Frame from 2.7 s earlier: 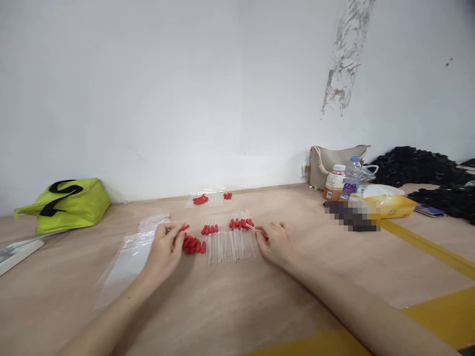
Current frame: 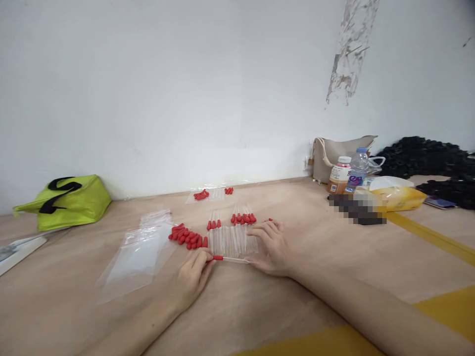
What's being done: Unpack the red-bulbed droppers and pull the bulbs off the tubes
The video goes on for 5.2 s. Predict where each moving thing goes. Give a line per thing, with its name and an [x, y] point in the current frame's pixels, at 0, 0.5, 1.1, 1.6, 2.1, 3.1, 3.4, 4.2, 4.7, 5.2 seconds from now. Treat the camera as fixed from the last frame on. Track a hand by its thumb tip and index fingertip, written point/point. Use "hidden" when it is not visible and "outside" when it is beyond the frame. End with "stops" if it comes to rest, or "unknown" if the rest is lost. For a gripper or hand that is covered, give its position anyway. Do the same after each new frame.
red rubber bulb: [217, 257] [220, 261] [213, 268] [161, 228] [179, 227] hidden hidden hidden hidden hidden
clear dropper tube: [236, 260] [234, 258] [242, 261] [256, 228] [249, 240] hidden hidden hidden hidden hidden
red rubber bulb: [209, 225] [209, 225] [209, 225] [209, 225] [209, 225] [209, 227] [205, 215] [229, 260] [212, 257] [180, 230]
clear dropper tube: hidden hidden hidden hidden hidden hidden [212, 206] [239, 258] [249, 247] [252, 229]
left hand: [212, 264]/[212, 266] [220, 265]/[222, 256] [213, 270]/[217, 271] [161, 231]/[161, 224] [177, 226]/[176, 225] [209, 221]/[205, 222] [205, 218]/[202, 224] [229, 262]/[230, 259] [213, 259]/[215, 259] unknown
right hand: [248, 258]/[249, 236] [239, 257]/[236, 255] [250, 257]/[248, 259] [259, 230]/[255, 232] [250, 242]/[249, 238] [266, 228]/[263, 231] [263, 230]/[260, 226] [245, 258]/[242, 257] [255, 248]/[252, 249] [256, 229]/[251, 231]

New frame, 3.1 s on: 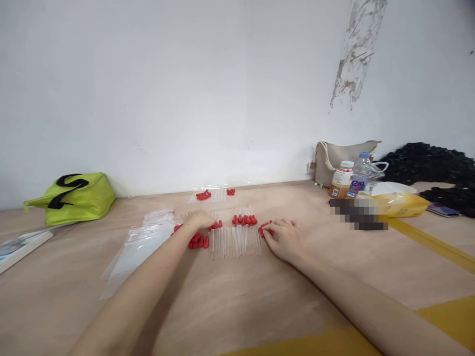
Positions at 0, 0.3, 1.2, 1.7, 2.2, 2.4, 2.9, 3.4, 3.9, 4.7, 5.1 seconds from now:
red rubber bulb: [211, 226] [208, 214] [231, 259] [214, 256] [184, 229] [174, 221] [181, 227] hidden hidden hidden hidden
clear dropper tube: hidden [214, 206] [240, 258] [250, 248] [254, 230] [253, 234] [247, 242] hidden hidden hidden hidden
red rubber bulb: [215, 224] [215, 224] [215, 224] [215, 224] [215, 224] [215, 224] [215, 224] [215, 224] [217, 235] [221, 257] [222, 264]
left hand: [211, 221]/[207, 221] [208, 217]/[204, 224] [230, 262]/[231, 259] [215, 258]/[217, 259] unknown
right hand: [267, 230]/[264, 232] [265, 231]/[261, 228] [246, 259]/[243, 257] [256, 249]/[253, 250] [257, 230]/[253, 232] [254, 234]/[250, 234] [248, 241]/[250, 236] [265, 227]/[265, 232] [266, 228]/[264, 230] [239, 256]/[234, 253] [243, 259]/[240, 260]

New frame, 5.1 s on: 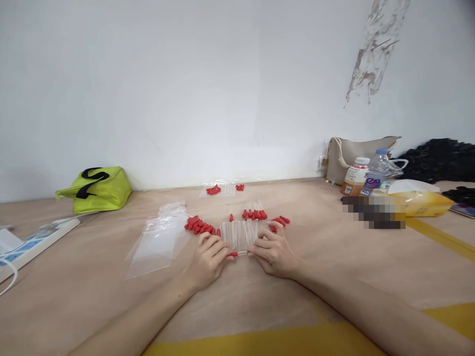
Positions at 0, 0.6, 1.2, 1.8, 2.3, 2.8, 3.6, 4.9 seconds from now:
red rubber bulb: [233, 254] [187, 223] [186, 225] [205, 216] hidden hidden hidden hidden
clear dropper tube: [243, 253] [268, 224] [256, 235] hidden hidden hidden hidden hidden
red rubber bulb: [232, 218] [232, 218] [232, 218] [232, 218] [232, 218] [231, 230] [230, 255] [205, 217]
clear dropper tube: hidden hidden hidden hidden hidden hidden [241, 254] [262, 233]
left hand: [229, 252]/[229, 254] [188, 227]/[190, 217] [188, 226]/[182, 222] [207, 215]/[206, 216] [213, 212]/[210, 215] unknown
right hand: [254, 250]/[251, 251] [270, 223]/[265, 225] [257, 237]/[259, 226] [263, 231]/[262, 228] [264, 229]/[263, 228] [265, 229]/[264, 228] [249, 253]/[248, 254] [264, 231]/[263, 228]

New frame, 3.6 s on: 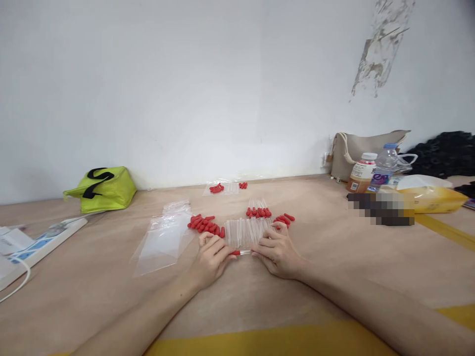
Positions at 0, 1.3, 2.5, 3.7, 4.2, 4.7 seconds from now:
red rubber bulb: [235, 253] [209, 215] hidden hidden hidden hidden
clear dropper tube: [246, 252] [266, 231] hidden hidden hidden hidden
red rubber bulb: [249, 213] [249, 213] [236, 196] [243, 254] [200, 217] [188, 209]
clear dropper tube: hidden hidden [242, 187] [253, 254] [276, 215] [273, 224]
left hand: [234, 254]/[235, 253] [215, 216]/[212, 218] [236, 203]/[234, 206] [236, 253]/[240, 255] [201, 225]/[206, 223] [188, 213]/[183, 209]
right hand: [255, 251]/[253, 251] [269, 229]/[267, 225] [280, 220]/[277, 218] [263, 251]/[261, 253] [281, 220]/[279, 224] [277, 222]/[272, 224]

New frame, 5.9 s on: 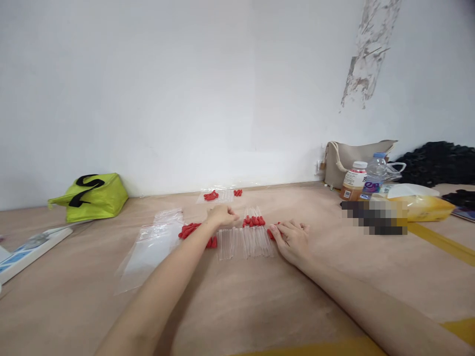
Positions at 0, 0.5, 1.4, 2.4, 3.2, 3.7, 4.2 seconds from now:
red rubber bulb: [246, 222] [239, 233] [221, 262] [176, 215] [185, 224] hidden hidden
clear dropper tube: hidden hidden [239, 261] [265, 234] [253, 242] hidden hidden
red rubber bulb: hidden [240, 221] [240, 221] [240, 221] [240, 221] [240, 221] [233, 209]
clear dropper tube: hidden hidden [241, 212] [241, 212] [241, 212] [241, 212] [238, 202]
right hand: [274, 226]/[274, 235] [274, 227]/[274, 235] [246, 259]/[240, 257] [266, 232]/[261, 233] [252, 248]/[253, 237] [269, 232]/[268, 235] [271, 232]/[269, 234]

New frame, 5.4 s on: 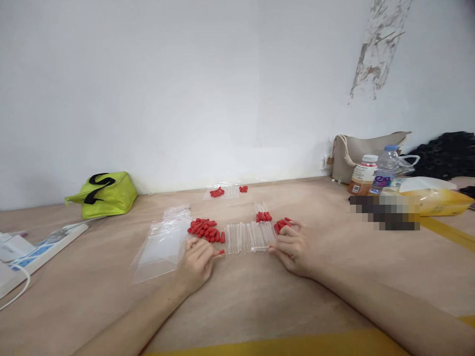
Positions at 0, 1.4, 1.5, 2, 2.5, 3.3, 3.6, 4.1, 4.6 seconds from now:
red rubber bulb: [220, 252] [212, 212] hidden hidden hidden hidden hidden hidden hidden
clear dropper tube: [260, 248] [258, 221] hidden hidden hidden hidden hidden hidden hidden
red rubber bulb: [259, 217] [259, 217] [259, 217] [259, 217] [260, 217] [234, 254] [238, 254] [234, 258] [195, 206]
clear dropper tube: hidden hidden hidden hidden [260, 206] [247, 254] [248, 254] [253, 254] [254, 218]
left hand: [220, 254]/[220, 260] [215, 211]/[215, 213] [220, 212]/[220, 213] [270, 213]/[256, 214] [268, 216]/[261, 213] [230, 257]/[234, 258] [239, 258]/[243, 250] [232, 258]/[234, 264] [194, 208]/[195, 202]
right hand: [270, 249]/[268, 252] [257, 219]/[260, 223] [266, 216]/[269, 223] [284, 230]/[287, 240] [284, 230]/[287, 240] [253, 254]/[248, 252] [254, 252]/[253, 254] [263, 252]/[263, 255] [256, 219]/[253, 222]

